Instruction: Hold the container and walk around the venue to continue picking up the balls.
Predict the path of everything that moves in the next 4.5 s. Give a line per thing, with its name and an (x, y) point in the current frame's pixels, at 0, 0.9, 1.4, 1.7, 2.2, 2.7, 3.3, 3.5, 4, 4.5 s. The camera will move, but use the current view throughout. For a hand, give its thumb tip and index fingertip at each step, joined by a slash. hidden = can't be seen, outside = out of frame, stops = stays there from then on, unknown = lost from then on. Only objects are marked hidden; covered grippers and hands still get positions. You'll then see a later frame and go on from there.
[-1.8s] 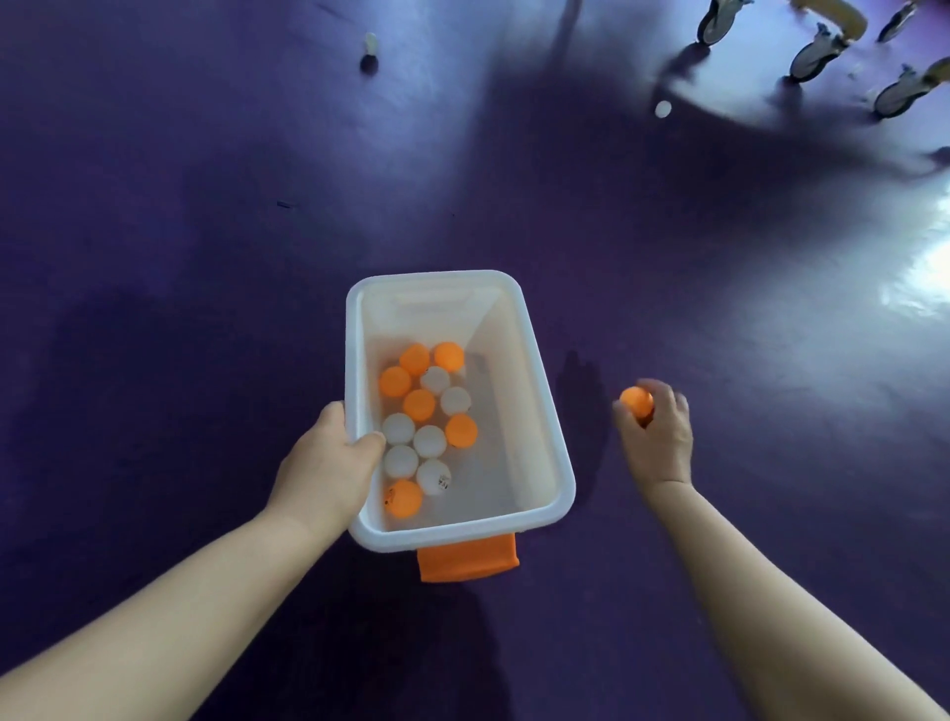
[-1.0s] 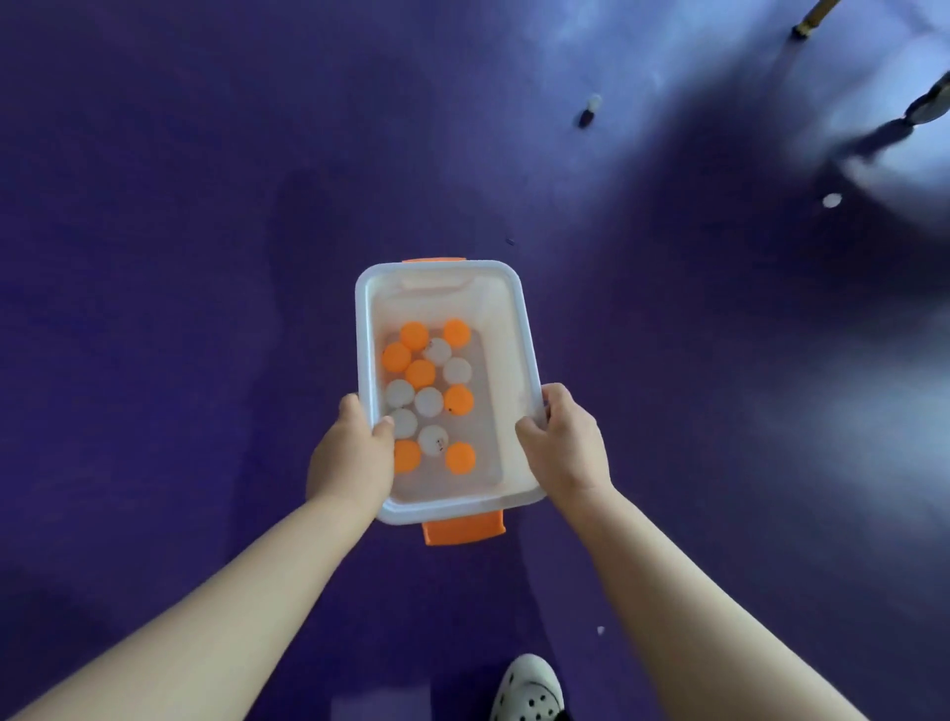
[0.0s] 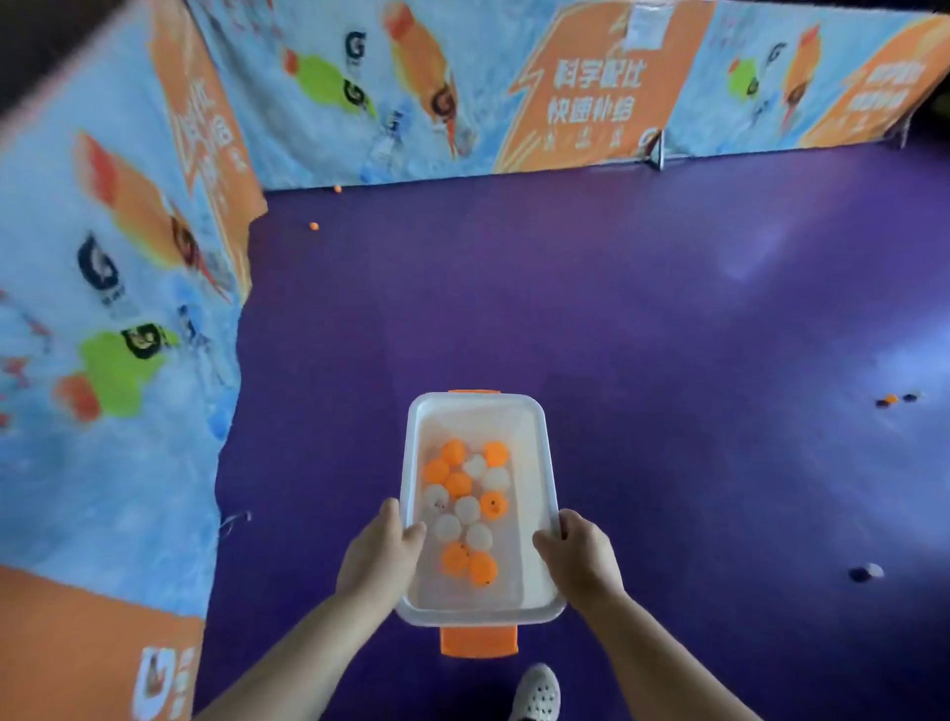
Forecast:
translucent plastic container with orange latches: (478, 508) (364, 242) (320, 144) (312, 110) (289, 76) (295, 62) (310, 90) (310, 115) (310, 175) (312, 187)
orange ping-pong ball: (482, 568) (385, 278) (317, 171) (310, 133) (291, 95) (288, 74) hidden hidden hidden hidden
left hand: (413, 519)/(402, 535) (330, 255)/(325, 263) (290, 150)/(286, 156) (286, 110)/(280, 115) (266, 79)/(260, 84) (272, 62)/(270, 69) (292, 91)/(288, 92) (295, 116)/(293, 117) (281, 175)/(283, 180) (263, 199)/(264, 197)
right hand: (544, 536)/(551, 549) (406, 247)/(412, 248) (354, 154)/(361, 149) (342, 122)/(347, 118) (315, 85)/(316, 83) (313, 70)/(314, 65) (329, 95)/(330, 96) (328, 118)/(328, 116) (324, 176)/(326, 176) (322, 184)/(324, 187)

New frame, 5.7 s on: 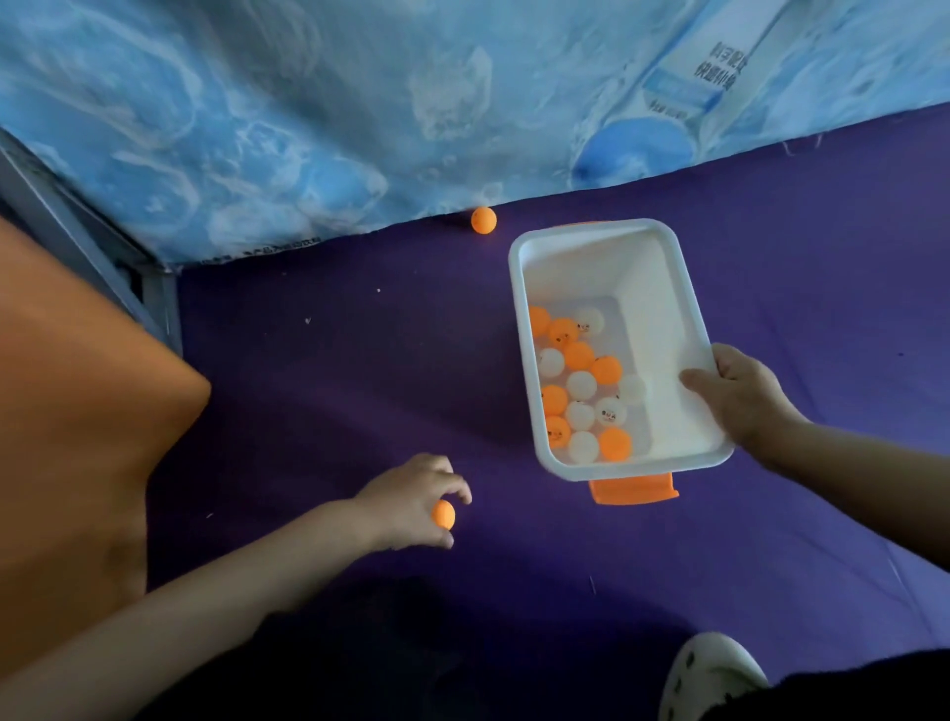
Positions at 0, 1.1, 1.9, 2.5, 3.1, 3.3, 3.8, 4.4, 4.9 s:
translucent plastic container with orange latches: (615, 349) (670, 340) (732, 307) hidden hidden hidden hidden hidden hidden
orange ping-pong ball: (482, 220) (483, 216) (727, 273) hidden hidden hidden hidden hidden hidden
left hand: (457, 540)/(472, 500) (498, 237)/(505, 214) (739, 242)/(771, 199) unknown
right hand: (687, 373)/(680, 369) (730, 372)/(725, 375) (813, 358)/(843, 377) unknown

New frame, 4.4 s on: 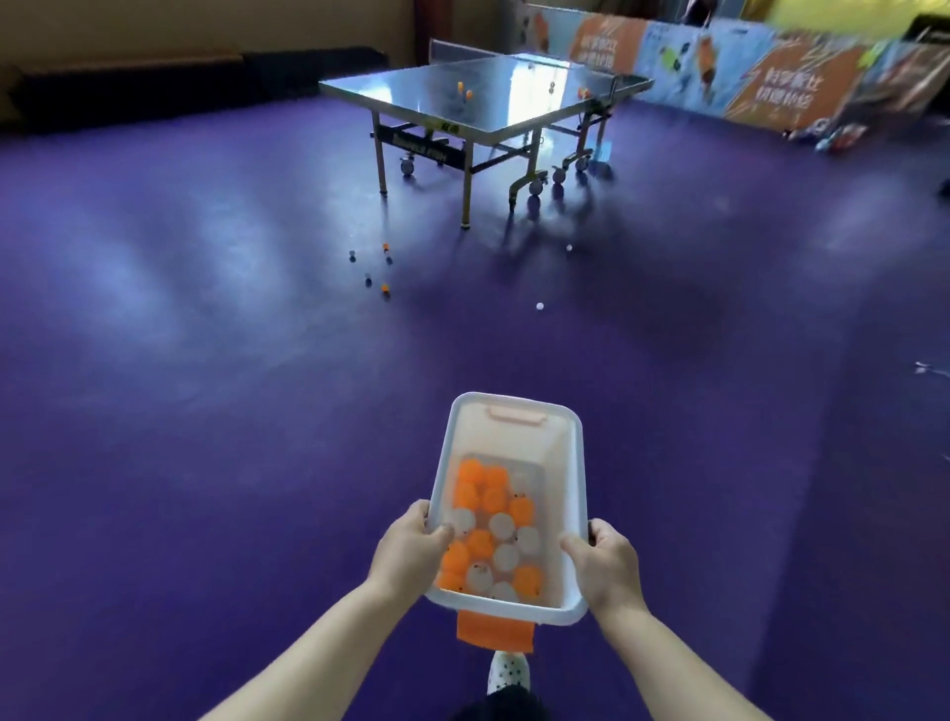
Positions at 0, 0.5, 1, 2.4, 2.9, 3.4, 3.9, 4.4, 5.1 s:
translucent plastic container with orange latches: (509, 505) (537, 331) (537, 233) (543, 155) (517, 185) (504, 247) (512, 254) (557, 197) (589, 186)
white ping-pong ball: (540, 306) (540, 306) (540, 306) (540, 306) (540, 306) (540, 306) (541, 278) (555, 200) (586, 191)
left hand: (449, 523)/(449, 523) (502, 344)/(503, 343) (507, 236)/(510, 234) (527, 159)/(529, 157) (506, 183)/(506, 187) (498, 247)/(497, 250) (504, 252)/(504, 254) (547, 195)/(546, 198) (578, 183)/(578, 185)
right hand: (563, 540)/(573, 558) (574, 346)/(578, 354) (561, 248)/(563, 254) (573, 166)/(571, 170) (553, 201)/(550, 202) (540, 280)/(538, 284) (537, 272)/(540, 271) (570, 192)/(570, 194) (601, 189)/(601, 190)

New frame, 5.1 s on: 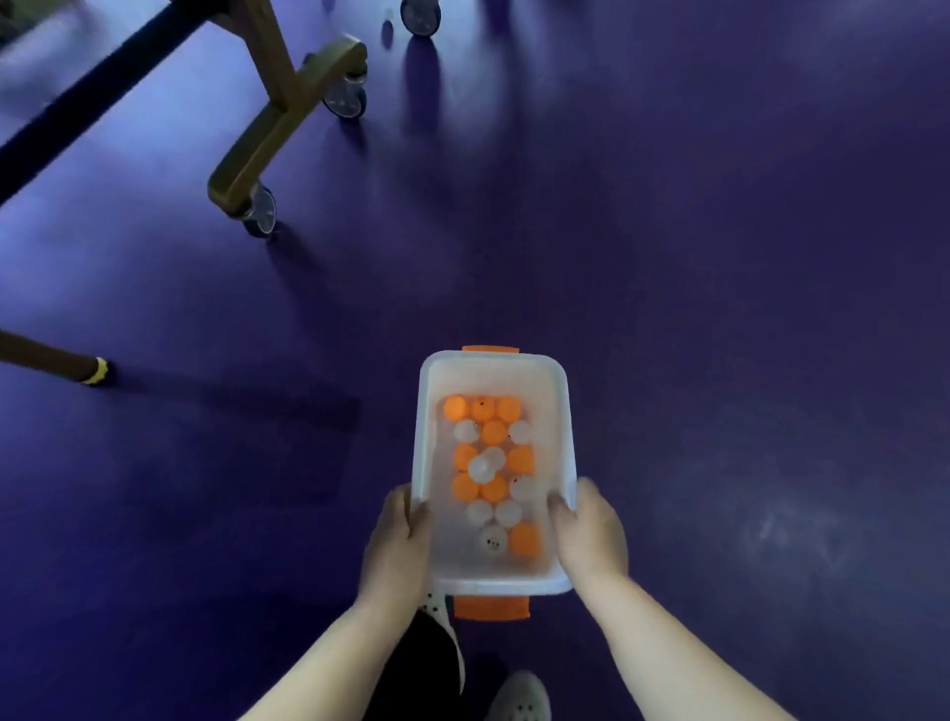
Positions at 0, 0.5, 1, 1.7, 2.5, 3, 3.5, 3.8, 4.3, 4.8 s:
translucent plastic container with orange latches: (493, 473) (529, 403) (519, 393) (464, 278) (47, 180) hidden hidden hidden hidden hidden
white ping-pong ball: (481, 468) (510, 394) (500, 388) (432, 270) outside hidden hidden hidden hidden hidden
white ping-pong ball: (442, 439) (442, 439) (435, 435) (492, 311) hidden hidden hidden hidden hidden hidden
left hand: (423, 497)/(426, 484) (438, 445)/(446, 425) (436, 436)/(431, 421) (415, 260)/(405, 231) outside unknown
right hand: (556, 490)/(559, 506) (565, 419)/(572, 429) (553, 408)/(559, 419) (549, 284)/(559, 302) (425, 74)/(461, 136) unknown

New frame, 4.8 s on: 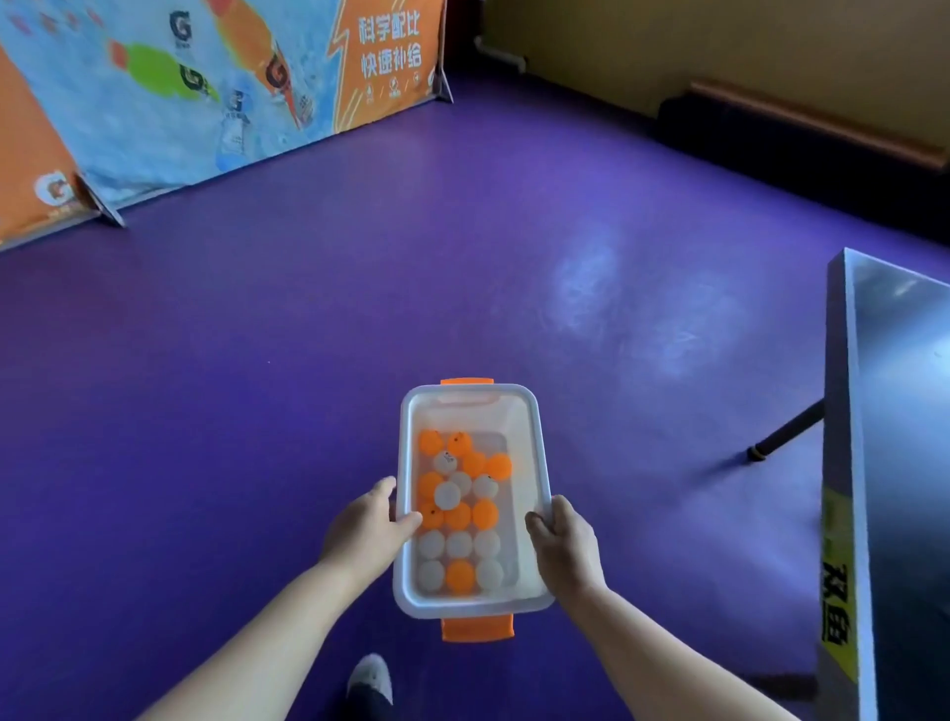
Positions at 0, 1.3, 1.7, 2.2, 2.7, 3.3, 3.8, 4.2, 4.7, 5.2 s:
translucent plastic container with orange latches: (472, 500) (520, 452) (486, 439) (508, 447) (541, 488) (496, 478) (457, 481) (455, 490) stops
white ping-pong ball: (447, 495) (506, 447) (470, 442) (489, 448) (523, 485) (482, 477) (446, 481) stops
white ping-pong ball: (445, 495) (445, 495) (445, 495) (445, 495) (477, 471) (497, 507) (456, 508) (456, 517) stops
white ping-pong ball: (520, 517) (520, 517) (520, 517) (520, 517) (520, 517) (520, 517) (520, 517) (514, 520) (501, 495) (487, 468)
orange ping-pong ball: (550, 505) (550, 505) (550, 505) (550, 505) (550, 505) (550, 505) (550, 505) (550, 505) (548, 505) (480, 463)
left hand: (419, 504)/(393, 469) (414, 474)/(414, 473) (416, 531)/(418, 522) (427, 493)/(428, 490) (482, 472)/(476, 468) (476, 467)/(457, 444) (431, 480)/(431, 475) (432, 489)/(431, 484) stops
right hand: (536, 518)/(554, 534) (541, 463)/(541, 468) (505, 451)/(507, 456) (523, 453)/(528, 461) (558, 494)/(561, 500) (519, 481)/(523, 486) (516, 473)/(514, 475) (509, 517)/(505, 510) (538, 502)/(548, 498) (472, 465)/(475, 453)

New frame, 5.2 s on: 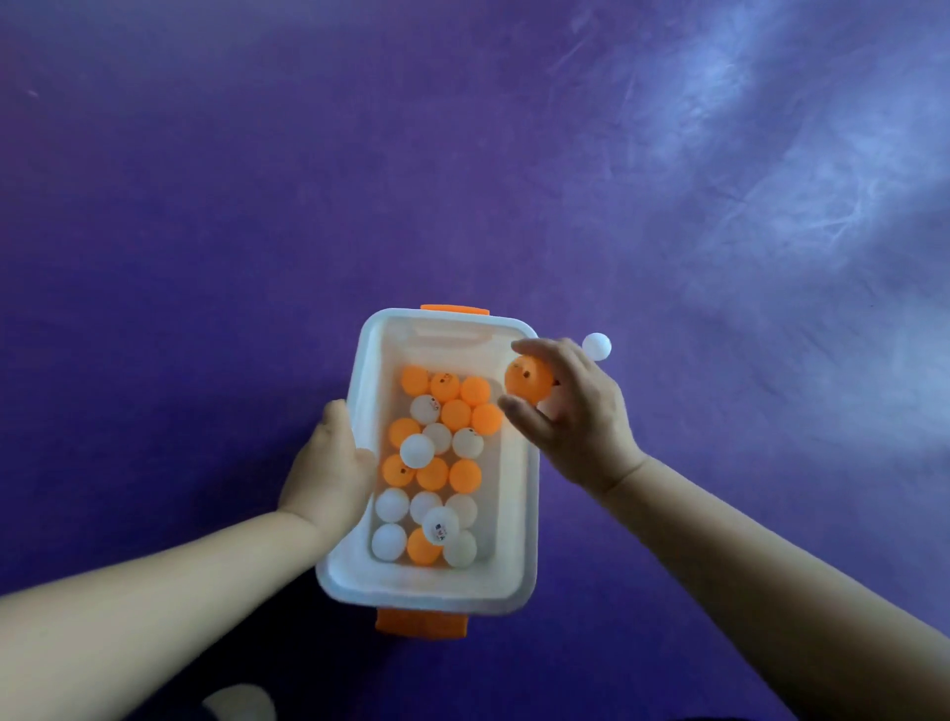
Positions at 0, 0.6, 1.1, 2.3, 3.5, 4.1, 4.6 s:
white ping-pong ball: (417, 450) (403, 436) (406, 438) hidden hidden hidden hidden
white ping-pong ball: (554, 401) (431, 426) (438, 447) hidden hidden hidden hidden
orange ping-pong ball: (528, 378) (477, 493) (470, 489) hidden hidden hidden hidden
white ping-pong ball: (597, 346) (592, 332) (553, 322) hidden hidden hidden hidden
right hand: (501, 394)/(515, 346) (580, 317)/(572, 307) (532, 316)/(535, 298) unknown

